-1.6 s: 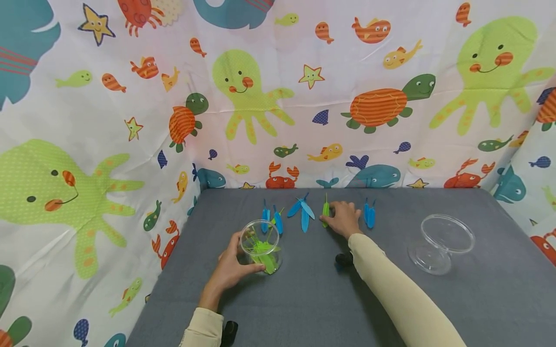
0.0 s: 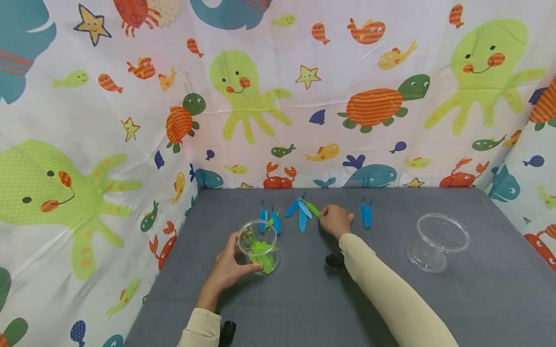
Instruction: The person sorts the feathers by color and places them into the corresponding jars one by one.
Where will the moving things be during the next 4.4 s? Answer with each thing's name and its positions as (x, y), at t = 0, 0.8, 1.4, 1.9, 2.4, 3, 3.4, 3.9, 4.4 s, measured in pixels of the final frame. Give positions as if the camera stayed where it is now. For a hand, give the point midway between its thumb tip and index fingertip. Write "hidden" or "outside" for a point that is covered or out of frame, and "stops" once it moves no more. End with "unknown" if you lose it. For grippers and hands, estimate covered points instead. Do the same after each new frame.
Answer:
green feather: (312, 208) (287, 196) (266, 207) (266, 247) hidden hidden hidden hidden hidden
blue feather: (276, 223) (276, 223) (276, 223) (276, 223) (276, 223) (276, 223) (278, 213) stops
right hand: (324, 218) (294, 206) (272, 218) (269, 221) (280, 210) (278, 222) (281, 220) (281, 223) (281, 218)

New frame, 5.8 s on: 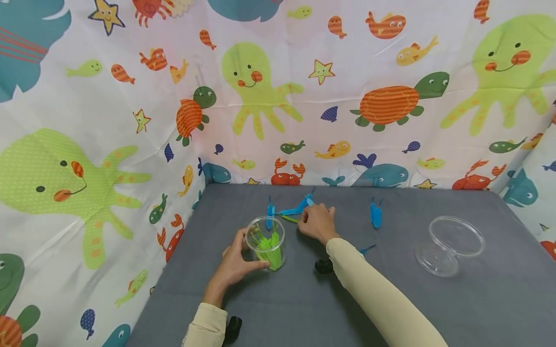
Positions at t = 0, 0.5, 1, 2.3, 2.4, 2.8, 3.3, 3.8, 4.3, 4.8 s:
green feather: (290, 219) (290, 222) (285, 222) (282, 213) (279, 209) (270, 203) (267, 212) (271, 242) hidden hidden
right hand: (305, 221) (290, 223) (291, 223) (290, 217) (288, 215) (277, 210) (272, 219) (277, 217) (306, 211) (356, 205)

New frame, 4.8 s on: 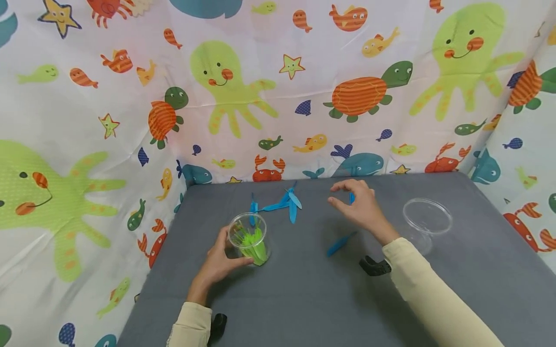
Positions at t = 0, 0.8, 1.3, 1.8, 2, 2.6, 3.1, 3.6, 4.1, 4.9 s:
clear jar with green feathers: (249, 239) (249, 239) (242, 238) (235, 242) (232, 243) stops
clear plastic jar: (423, 225) (423, 225) (419, 226) (408, 235) (406, 237) stops
blue feather: (338, 245) (338, 245) (338, 245) (338, 245) (338, 245) (338, 245) (338, 245) (338, 245) (338, 245) (341, 234)
left hand: (248, 241) (246, 238) (241, 238) (234, 242) (230, 243) (222, 228) (284, 217) (327, 229) (345, 241) (336, 237)
right hand: (332, 195) (407, 195) (423, 206) (409, 218) (407, 220) stops

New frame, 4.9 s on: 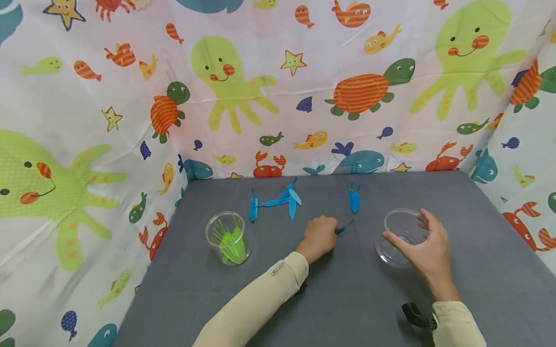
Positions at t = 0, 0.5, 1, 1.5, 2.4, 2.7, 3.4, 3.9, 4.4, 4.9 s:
clear plastic jar: (401, 237) (393, 238) (373, 242) (368, 248) stops
blue feather: (341, 230) (345, 205) (355, 198) (364, 216) (366, 255) stops
left hand: (335, 234) (346, 206) (357, 198) (366, 215) (360, 209) (351, 201) (346, 198) (353, 196) (359, 195) (359, 199)
right hand: (404, 221) (396, 226) (374, 232) (367, 238) stops

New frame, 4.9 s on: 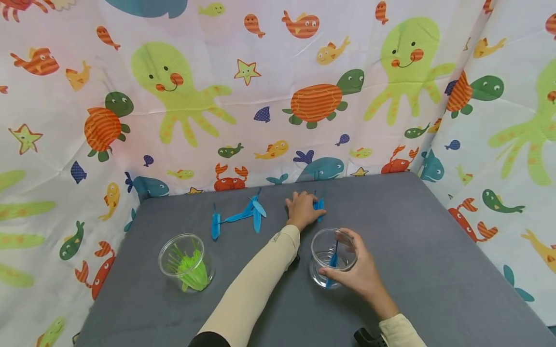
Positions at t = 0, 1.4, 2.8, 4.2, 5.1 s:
blue feather: (317, 206) (327, 185) (330, 264) hidden hidden
left hand: (323, 205) (329, 191) (333, 232) (320, 214) (324, 207)

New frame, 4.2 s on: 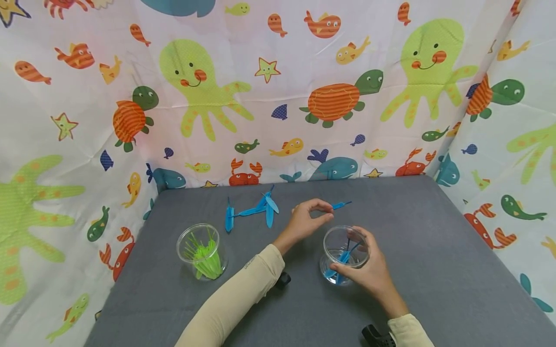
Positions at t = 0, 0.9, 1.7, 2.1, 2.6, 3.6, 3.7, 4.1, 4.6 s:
blue feather: (337, 206) (337, 206) (337, 206) (337, 206) (337, 207) (339, 190) (340, 190) (342, 192) (340, 204)
left hand: (334, 212) (337, 205) (336, 202) (335, 200) (336, 203) (340, 196) (342, 196) (344, 200) (343, 214)

